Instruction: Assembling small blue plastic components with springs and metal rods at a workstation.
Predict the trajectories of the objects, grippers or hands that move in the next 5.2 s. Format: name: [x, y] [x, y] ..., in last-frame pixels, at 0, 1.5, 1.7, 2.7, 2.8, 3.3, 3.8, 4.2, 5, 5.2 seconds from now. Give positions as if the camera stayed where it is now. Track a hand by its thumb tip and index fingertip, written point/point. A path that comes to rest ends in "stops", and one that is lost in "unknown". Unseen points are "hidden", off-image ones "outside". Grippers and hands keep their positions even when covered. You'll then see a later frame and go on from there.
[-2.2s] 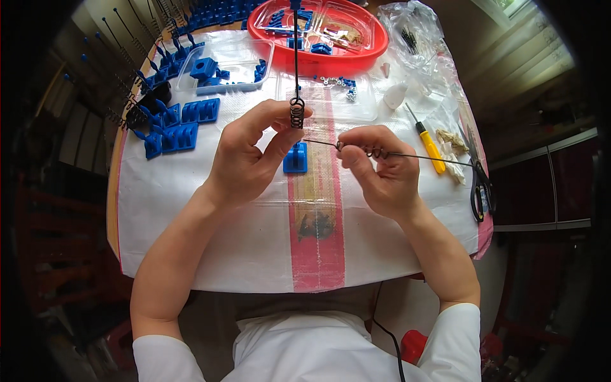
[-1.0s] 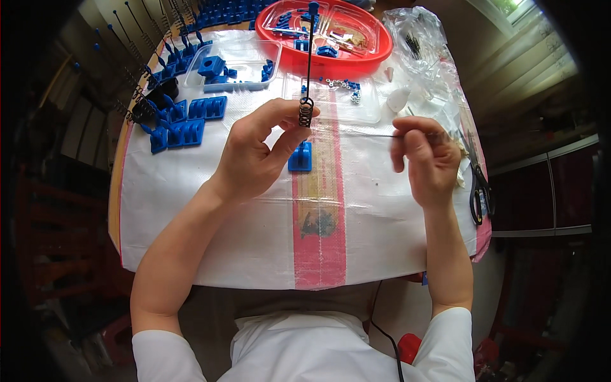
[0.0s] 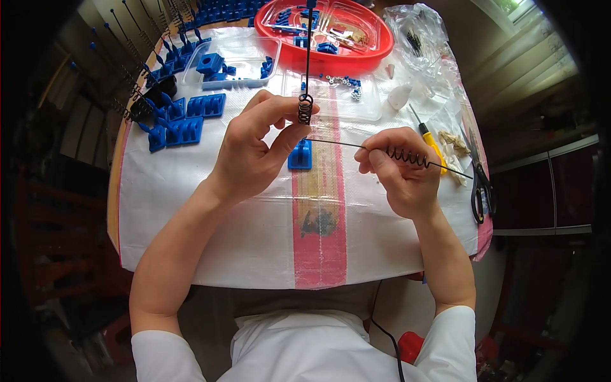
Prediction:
bare black coiled wire rod: [408, 157] [410, 161] [409, 163] [406, 164] [408, 163] [415, 162] [476, 136] [428, 164] [418, 154] [418, 154]
right hand: [373, 155]/[369, 145] [372, 159]/[370, 149] [370, 160]/[368, 152] [368, 161]/[365, 154] [369, 161]/[368, 153] [376, 156]/[377, 147] [456, 122]/[460, 111] [431, 155]/[424, 138] [327, 134]/[327, 117] [316, 132]/[314, 115]

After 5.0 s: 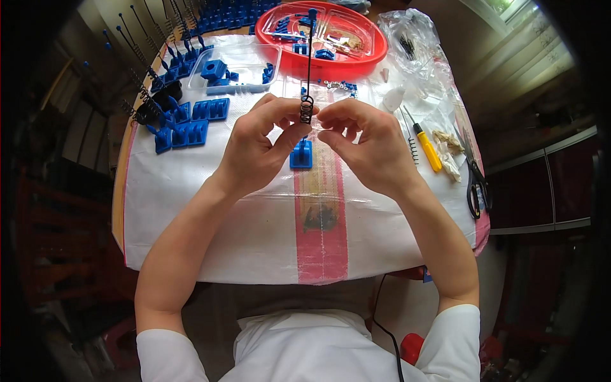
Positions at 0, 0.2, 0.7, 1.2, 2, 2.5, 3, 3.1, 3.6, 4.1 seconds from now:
black coiled antenna with blue base and tip: [306, 110] [307, 111] [308, 111] [309, 109] [310, 108] [330, 101] [368, 123] [368, 126] [361, 130] [357, 130]
left hand: [304, 130]/[312, 111] [303, 131]/[311, 112] [304, 129]/[311, 110] [305, 129]/[313, 110] [304, 129]/[317, 104] [284, 119]/[294, 87] [329, 163]/[333, 132] [331, 165]/[336, 137] [328, 160]/[331, 145] [328, 161]/[332, 150]
right hand: [325, 135]/[324, 119] [314, 133]/[312, 117] [301, 132]/[307, 119] [304, 137]/[311, 115] [302, 133]/[311, 131] [317, 128]/[322, 124] [345, 141]/[349, 131] [343, 145]/[348, 134] [339, 151]/[341, 136] [338, 151]/[339, 139]

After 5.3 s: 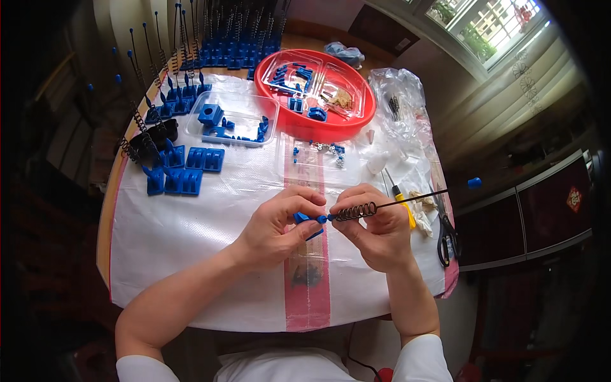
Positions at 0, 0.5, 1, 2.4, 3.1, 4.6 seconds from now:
black coiled antenna with blue base and tip: [356, 212] [356, 204] [366, 205] [370, 185] stops

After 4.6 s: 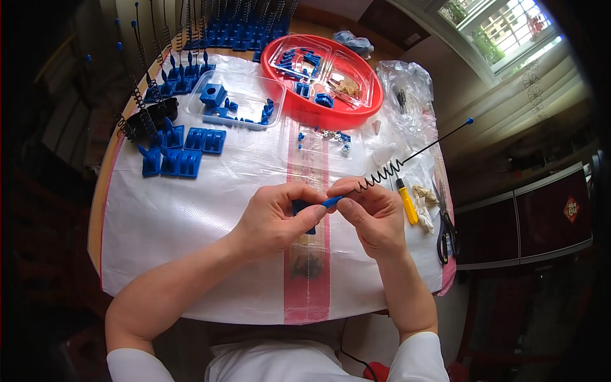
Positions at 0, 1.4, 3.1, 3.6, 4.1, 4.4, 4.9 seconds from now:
black coiled antenna with blue base and tip: [380, 176] [384, 184] [368, 167] [369, 168] [369, 168] [370, 168] [377, 172]

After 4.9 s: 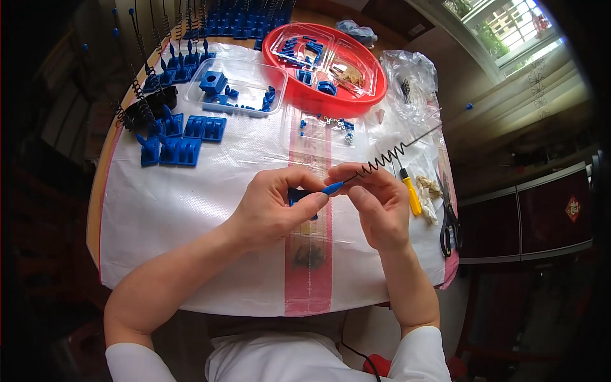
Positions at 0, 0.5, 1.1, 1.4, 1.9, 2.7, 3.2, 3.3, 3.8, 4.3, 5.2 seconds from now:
black coiled antenna with blue base and tip: [382, 160] [385, 172] [391, 188] [389, 193] [391, 202] [392, 203] [391, 204] [391, 204] [388, 208] [392, 204] [388, 191]
left hand: [323, 199]/[326, 197] [324, 196]/[322, 190] [322, 196]/[325, 182] [319, 193]/[323, 180] [324, 198]/[323, 182] [326, 201]/[324, 187] [326, 201]/[324, 189] [326, 201]/[324, 189] [326, 201]/[323, 190] [327, 202]/[324, 188] [323, 198]/[322, 183]
right hand: [350, 191]/[346, 169] [344, 194]/[344, 177] [345, 196]/[348, 179] [345, 196]/[349, 179] [339, 204]/[343, 182] [336, 207]/[340, 185] [336, 205]/[339, 187] [336, 206]/[338, 188] [335, 206]/[336, 189] [336, 206]/[339, 187] [337, 203]/[340, 178]

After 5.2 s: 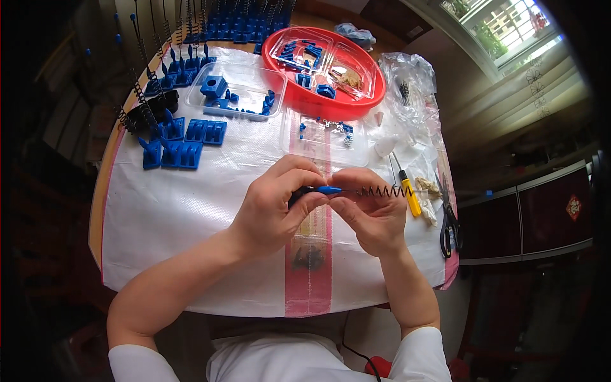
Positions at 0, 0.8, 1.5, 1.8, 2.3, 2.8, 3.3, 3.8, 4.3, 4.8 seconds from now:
black coiled antenna with blue base and tip: [386, 192] [379, 155] [381, 154] [376, 156] [371, 156] [362, 154] [362, 156] [357, 155] [355, 152] [361, 155]
left hand: [321, 199]/[321, 185] [305, 167]/[325, 189] [303, 173]/[315, 182] [321, 199]/[328, 198] [323, 202]/[326, 205] [322, 199]/[329, 207] [320, 196]/[328, 204] [315, 192]/[322, 204] [318, 195]/[323, 203] [318, 196]/[319, 198]
right hand: [335, 204]/[338, 180] [366, 166]/[351, 163] [369, 163]/[359, 171] [360, 165]/[356, 175] [353, 167]/[355, 176] [345, 176]/[335, 177] [341, 183]/[331, 186] [337, 184]/[328, 185] [336, 184]/[325, 183] [333, 188]/[326, 181]

